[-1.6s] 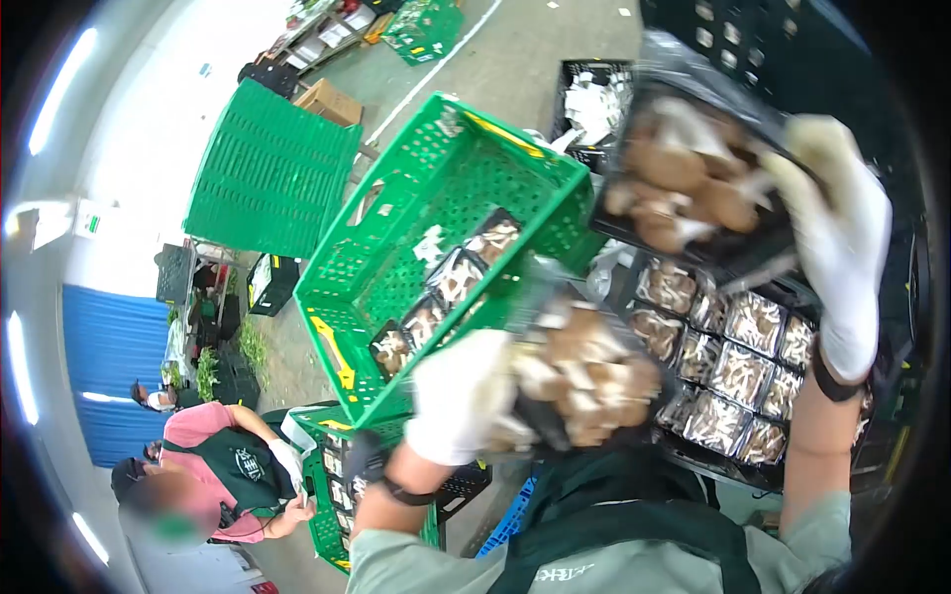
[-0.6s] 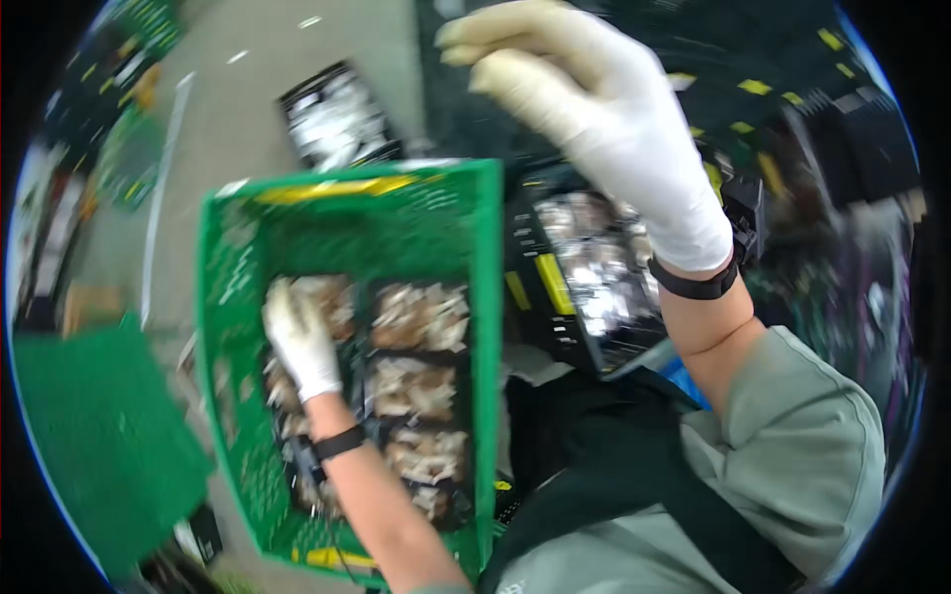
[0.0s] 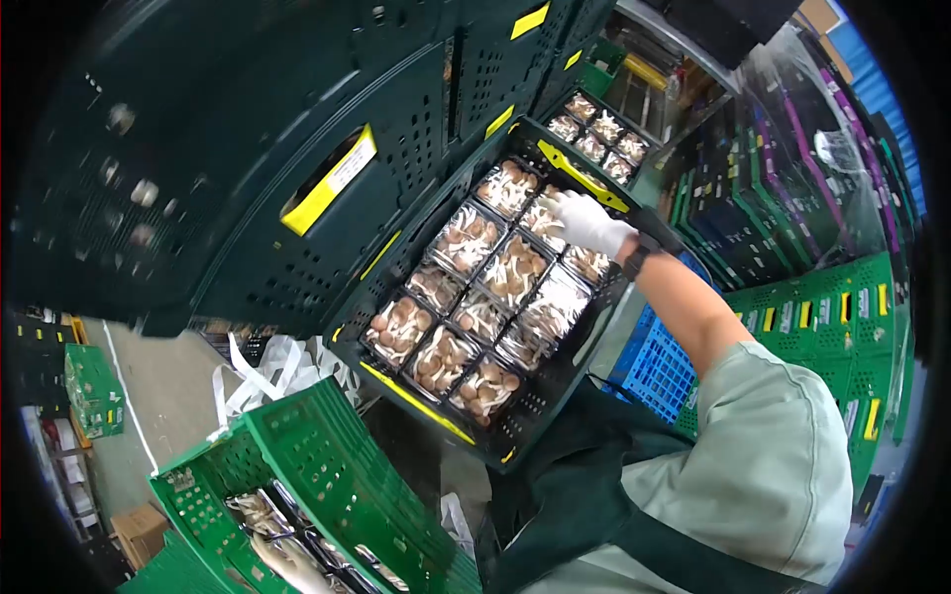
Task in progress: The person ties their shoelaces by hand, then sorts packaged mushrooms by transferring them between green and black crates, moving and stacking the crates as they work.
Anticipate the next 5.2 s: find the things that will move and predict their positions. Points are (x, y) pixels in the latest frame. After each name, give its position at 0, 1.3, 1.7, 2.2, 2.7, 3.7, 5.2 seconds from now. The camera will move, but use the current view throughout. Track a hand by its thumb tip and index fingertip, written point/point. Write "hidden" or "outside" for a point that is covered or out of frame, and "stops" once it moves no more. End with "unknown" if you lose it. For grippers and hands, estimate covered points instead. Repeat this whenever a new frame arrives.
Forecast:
wrapped mushroom tray: (547, 220) (310, 400) (217, 495) (225, 473) stops
left hand: (281, 545)/(258, 536) outside (258, 514)/(239, 509) (272, 481)/(259, 472) (514, 588)/(511, 577) (508, 546)/(504, 551) outside
right hand: (546, 229)/(539, 208) (322, 359)/(328, 336) (202, 490)/(201, 477) (231, 522)/(219, 511) (533, 451)/(514, 442) (547, 394)/(548, 394) (540, 327)/(527, 305)

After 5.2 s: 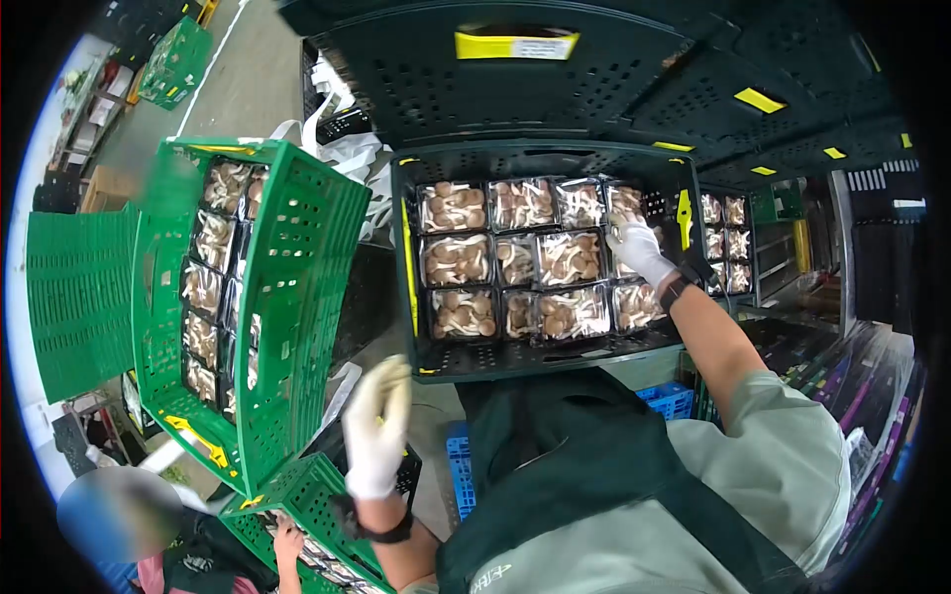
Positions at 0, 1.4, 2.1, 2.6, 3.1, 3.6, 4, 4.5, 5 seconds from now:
green crate of labelled mushroom packs: (312, 535) (312, 535) (322, 546) (347, 572) (476, 591) (508, 531) (497, 511) (504, 538) (498, 531)
left hand: (393, 382)/(385, 358) outside outside outside (570, 583)/(567, 581) (574, 508)/(569, 504) (552, 474)/(549, 470) (566, 510)/(577, 515) (531, 531)/(538, 539)
right hand: (600, 236)/(606, 216) (341, 526)/(347, 529) (239, 512)/(237, 504) (240, 554)/(242, 552) outside (475, 573)/(472, 570) (471, 552)/(464, 549) (495, 565)/(495, 567) (487, 556)/(482, 556)

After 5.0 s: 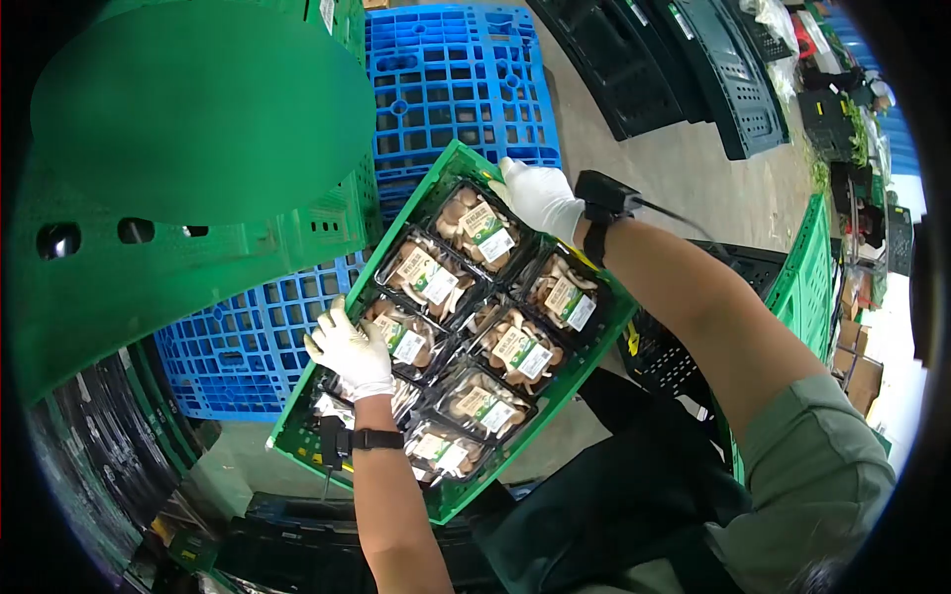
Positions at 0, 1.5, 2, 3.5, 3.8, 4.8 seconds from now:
green crate of labelled mushroom packs: (453, 334) (440, 354) (445, 360) (429, 380) (484, 365) (484, 365)
empty green folding crate: (799, 290) (799, 290) (799, 290) (799, 290) (799, 290) (579, 541)
left hand: (362, 323)/(339, 297) (417, 467)/(418, 458) (426, 443)/(437, 439) (394, 404)/(394, 391) (413, 514)/(424, 487) outside
right hand: (495, 189)/(508, 179) (572, 319)/(600, 298) (529, 417)/(546, 406) (472, 471)/(475, 457) outside (615, 588)/(618, 587)

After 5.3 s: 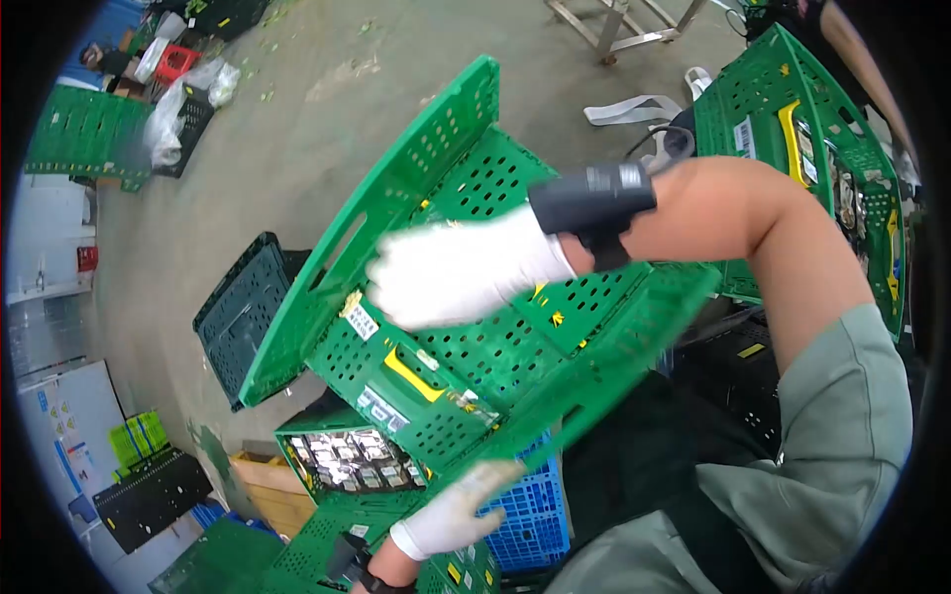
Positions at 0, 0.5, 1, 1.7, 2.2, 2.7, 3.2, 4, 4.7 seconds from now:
empty green folding crate: (468, 304) (454, 312) (551, 327) stops
stacked mushroom packs: hidden hidden hidden (779, 460) (773, 455) (791, 443) hidden (813, 216) hidden
stacked mushroom packs: hidden hidden hidden (776, 496) (765, 481) (767, 470) (824, 446) (822, 222) hidden
left hand: (494, 499)/(510, 458) (473, 401)/(447, 405) (297, 491)/(269, 473) (743, 450)/(743, 439) (771, 437)/(764, 416) (784, 424)/(779, 419) (900, 389)/(900, 392) (785, 164)/(774, 156) (883, 327)/(889, 305)
right hand: (429, 303)/(428, 290) (555, 347)/(557, 316) (598, 344)/(605, 283) (770, 500)/(769, 500) (756, 491)/(756, 502) (760, 488)/(752, 494) (831, 464)/(831, 464) (832, 199)/(830, 180) unknown

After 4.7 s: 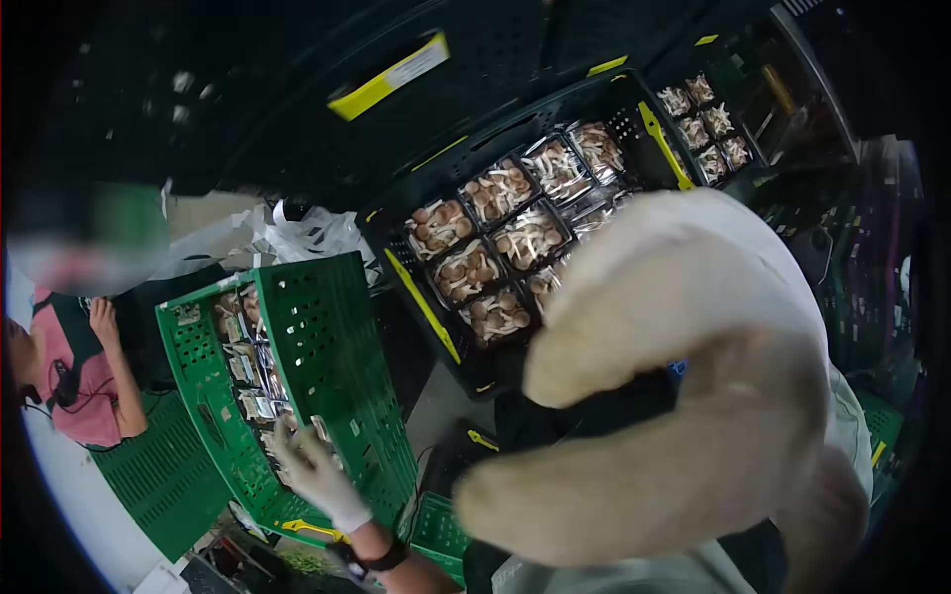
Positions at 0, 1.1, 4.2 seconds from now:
left hand: (311, 437)/(287, 420) (434, 247)/(418, 259) (417, 543)/(400, 542)
right hand: (522, 485)/(487, 465) (580, 151)/(572, 125) (649, 206)/(653, 202)

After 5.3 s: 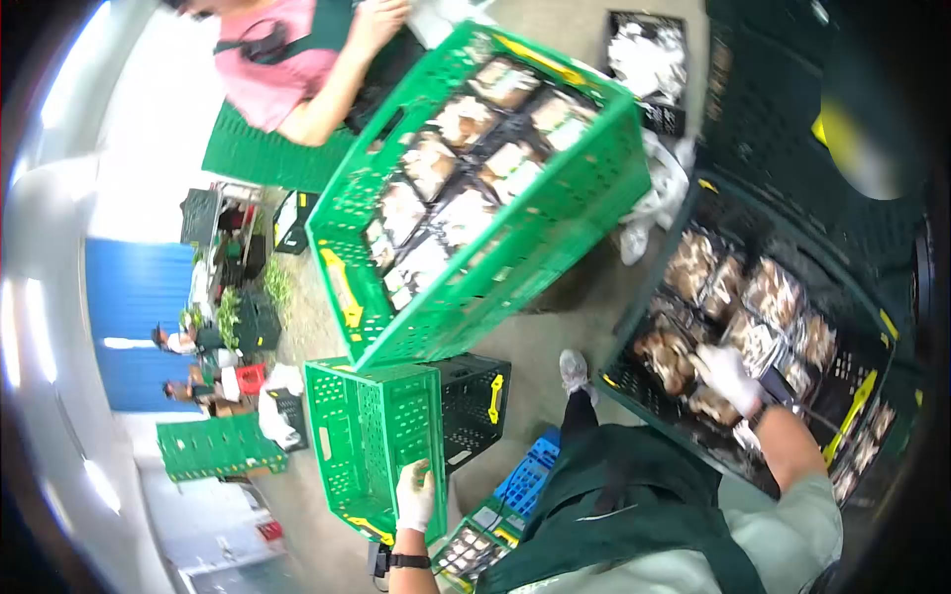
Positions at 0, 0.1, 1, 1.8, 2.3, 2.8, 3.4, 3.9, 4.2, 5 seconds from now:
empty green folding crate: (374, 445) (365, 443) (336, 410) (375, 432) (400, 445) stops
stacked mushroom packs: (672, 356) (670, 356) (378, 208) hidden hidden hidden hidden hidden hidden hidden
stacked mushroom packs: hidden hidden hidden (732, 279) (711, 268) (413, 305) (458, 221) (527, 148) hidden hidden
stacked mushroom packs: hidden hidden hidden (825, 449) (795, 386) (767, 239) (507, 158) (576, 100) hidden hidden
stacked mushroom packs: hidden hidden hidden hidden hidden hidden hidden (712, 303) (674, 319) (506, 496)
stacked mushroom packs: hidden hidden hidden hidden hidden hidden hidden (731, 251) (702, 263) (682, 331)
left hand: (429, 474)/(426, 463) (408, 464)/(404, 453) (322, 395)/(323, 385) (747, 321)/(742, 306) (751, 288)/(745, 265) (326, 333)/(321, 343) (421, 193)/(418, 186) (706, 327)/(711, 314) (699, 338)/(702, 316) (452, 500)/(437, 501)
right hand: (693, 360)/(705, 362) (697, 361)/(714, 361) (360, 246)/(367, 240) (835, 453)/(848, 441) (773, 392)/(776, 400) (832, 240)/(844, 212) (500, 124)/(499, 103) (796, 298)/(804, 287) (716, 258)/(727, 242) (848, 298)/(857, 260)

